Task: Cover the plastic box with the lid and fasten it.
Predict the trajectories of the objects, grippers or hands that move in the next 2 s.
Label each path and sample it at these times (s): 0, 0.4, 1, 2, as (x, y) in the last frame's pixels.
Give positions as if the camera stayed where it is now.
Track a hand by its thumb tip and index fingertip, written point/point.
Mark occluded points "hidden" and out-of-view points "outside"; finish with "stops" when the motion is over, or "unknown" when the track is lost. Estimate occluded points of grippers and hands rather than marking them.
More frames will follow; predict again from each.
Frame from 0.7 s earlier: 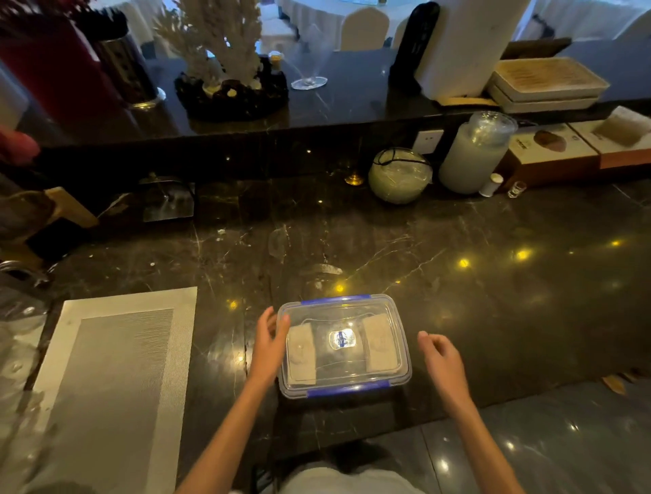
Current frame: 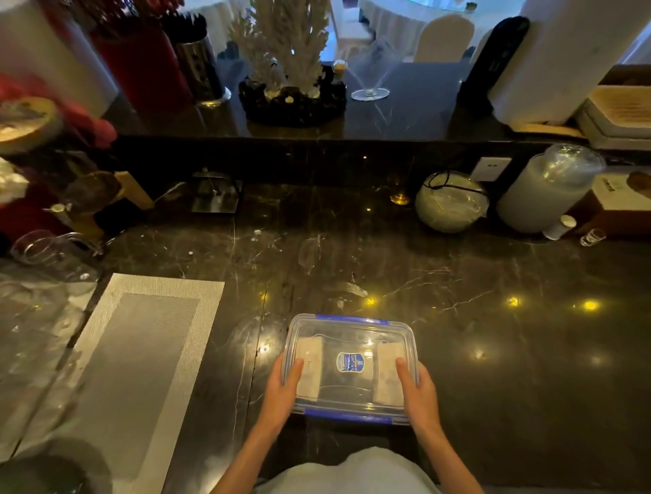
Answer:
clear lidded plastic box with blue clips: (351, 368) (349, 318) (343, 235) (342, 197)
left hand: (302, 362)/(298, 351) (305, 315)/(301, 310) (305, 234)/(302, 235) (310, 191)/(301, 196)
right hand: (398, 362)/(398, 361) (392, 313)/(392, 314) (380, 228)/(380, 234) (375, 187)/(387, 194)

